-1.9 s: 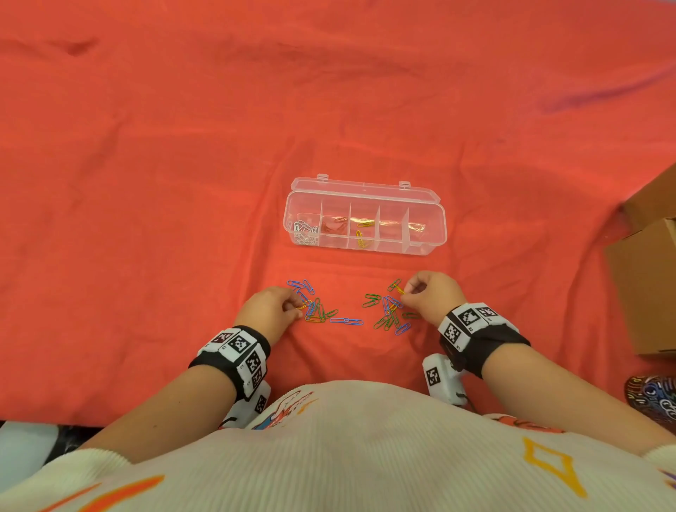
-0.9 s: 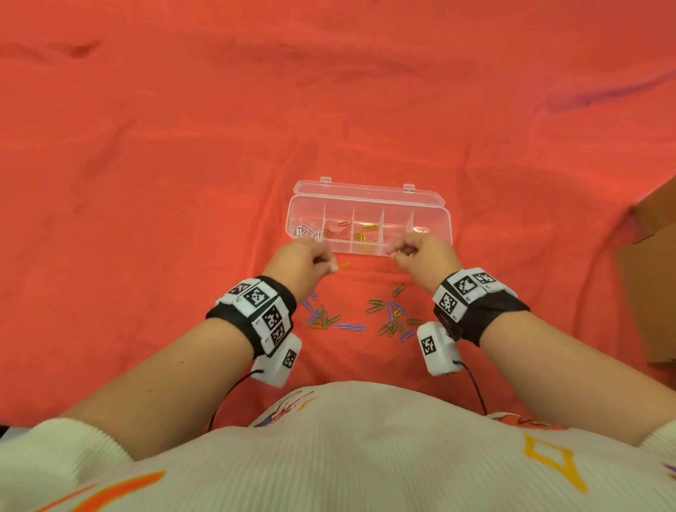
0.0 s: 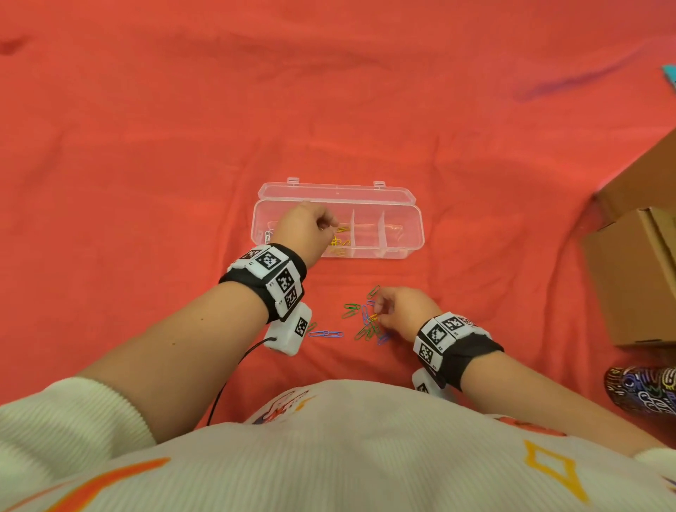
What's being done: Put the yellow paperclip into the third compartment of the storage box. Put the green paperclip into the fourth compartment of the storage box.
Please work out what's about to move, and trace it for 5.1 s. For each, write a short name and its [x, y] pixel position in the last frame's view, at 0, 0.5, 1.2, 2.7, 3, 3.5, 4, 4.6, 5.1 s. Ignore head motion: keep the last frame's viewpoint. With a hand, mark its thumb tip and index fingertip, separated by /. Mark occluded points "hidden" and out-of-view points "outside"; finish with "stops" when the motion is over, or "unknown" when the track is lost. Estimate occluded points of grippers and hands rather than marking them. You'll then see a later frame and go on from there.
green paperclips: [352, 310] [352, 310] [352, 310] [352, 310] [352, 310] [352, 310] [351, 309] [349, 314] [358, 260]
left hand: [330, 230]/[337, 228] [285, 323]/[286, 314] [284, 334]/[286, 332] [304, 264]/[312, 258] [282, 318]/[289, 308] [291, 331]/[289, 327] [288, 311]/[293, 305] [311, 324]/[308, 319] [308, 325]/[309, 324]
right hand: [383, 319]/[376, 313] [382, 324]/[379, 318] [384, 329]/[386, 325] [360, 250]/[352, 249] [381, 298]/[369, 295] [376, 299]/[379, 297] [355, 309]/[348, 300] [355, 317]/[353, 312] [358, 266]/[357, 261]

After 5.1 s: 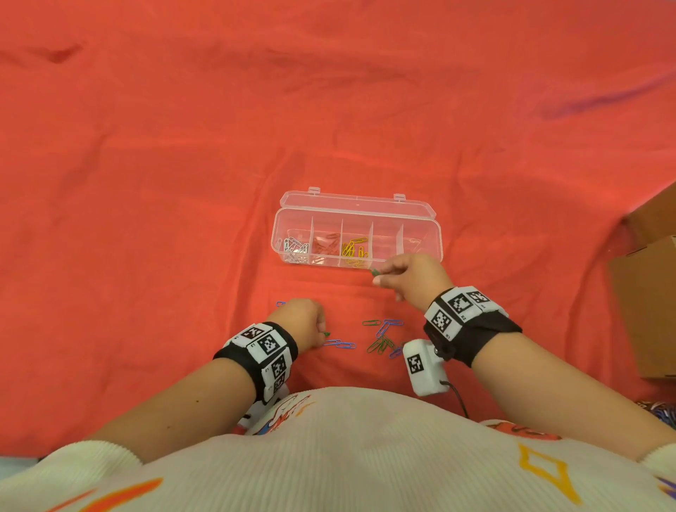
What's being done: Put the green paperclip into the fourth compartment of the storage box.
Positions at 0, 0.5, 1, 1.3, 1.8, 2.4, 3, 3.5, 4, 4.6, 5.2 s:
green paperclips: [375, 272] [391, 249] [399, 250] [395, 255] [395, 255] [395, 255] hidden hidden hidden hidden hidden
green paperclip: [325, 335] [374, 243] [376, 246] [376, 248] [377, 250] [377, 250] hidden hidden hidden hidden hidden
green paperclip: [371, 322] [371, 322] [371, 322] [371, 322] [368, 324] [384, 290] [400, 254] [396, 256] hidden hidden hidden
green paperclip: hidden hidden hidden hidden [320, 339] [323, 341] [381, 253] hidden hidden hidden hidden
green paperclip: hidden hidden hidden hidden hidden hidden [408, 346] [408, 346] [408, 346] [390, 344] [385, 346]
left hand: [321, 334]/[322, 333] [373, 247]/[371, 244] [387, 237]/[383, 242] [376, 240]/[382, 240] [318, 329]/[322, 322] [319, 339]/[317, 341] [372, 252]/[380, 249] [377, 253]/[387, 251] [384, 338]/[367, 336] [373, 350]/[374, 344] [365, 350]/[369, 344]
right hand: [374, 278]/[373, 273] [398, 249]/[397, 249] [406, 243]/[398, 241] [406, 250]/[397, 243] [371, 321]/[370, 312] [374, 326]/[374, 324] [408, 253]/[400, 248] [413, 255]/[405, 250] [411, 345]/[410, 332] [391, 351]/[393, 344] [391, 352]/[395, 354]

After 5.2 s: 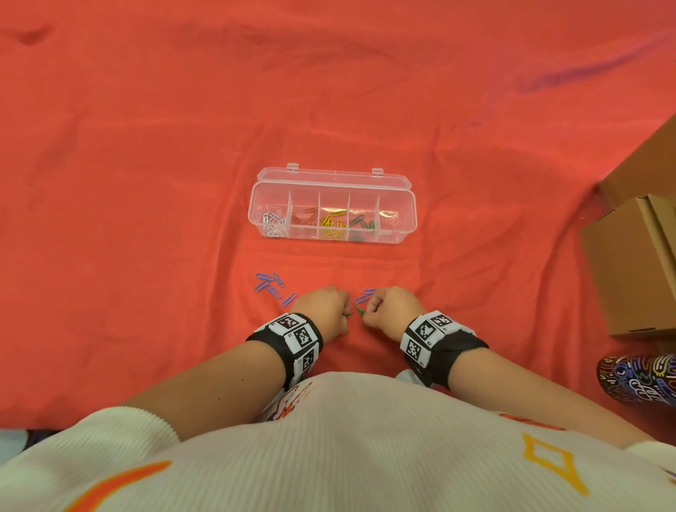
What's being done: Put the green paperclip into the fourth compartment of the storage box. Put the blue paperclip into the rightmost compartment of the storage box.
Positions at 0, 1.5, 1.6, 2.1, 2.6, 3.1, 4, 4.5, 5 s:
green paperclips: [349, 314] [359, 219] [364, 221] hidden hidden hidden hidden hidden hidden
green paperclip: [361, 311] [370, 220] [372, 223] hidden hidden hidden hidden hidden hidden
blue paperclips: [365, 296] [365, 296] [365, 296] [365, 296] [360, 298] [363, 298] [396, 218] [381, 224] hidden
blue paperclips: [268, 282] [268, 282] [268, 282] [268, 282] [268, 282] [268, 282] [268, 283] [308, 249] [384, 217]
left hand: [343, 317]/[347, 312] [353, 216]/[361, 211] [347, 222]/[356, 217] [296, 295]/[292, 282] [292, 309]/[291, 311] [264, 284]/[266, 266] [266, 292]/[264, 287] [304, 258]/[306, 253] [378, 225]/[379, 218]
right hand: [368, 318]/[371, 319] [379, 211]/[372, 213] [378, 215]/[372, 216] [372, 292]/[371, 280] [366, 302]/[371, 298] [374, 302]/[368, 296] [407, 213]/[398, 209] [378, 312]/[375, 302] [384, 324]/[383, 318]

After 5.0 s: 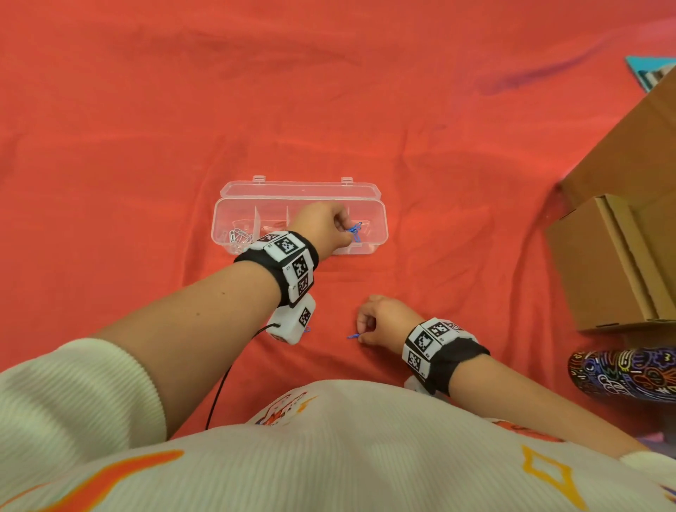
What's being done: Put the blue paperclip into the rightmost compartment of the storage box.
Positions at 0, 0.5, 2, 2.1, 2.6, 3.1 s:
blue paperclip: [354, 336] [362, 312] hidden hidden hidden hidden
blue paperclips: hidden hidden [246, 314] [246, 315] [250, 317] [331, 249]
blue paperclips: hidden hidden [299, 331] [300, 334] [316, 323] [357, 251]
left hand: [347, 238]/[349, 231] [346, 219]/[352, 219] [250, 318]/[244, 312] [248, 320]/[242, 314] [243, 321]/[250, 315] [323, 248]/[322, 246]
right hand: [361, 338]/[359, 331] [368, 318]/[368, 313] [300, 334]/[304, 327] [305, 336]/[306, 332] [318, 331]/[314, 324] [358, 259]/[362, 256]

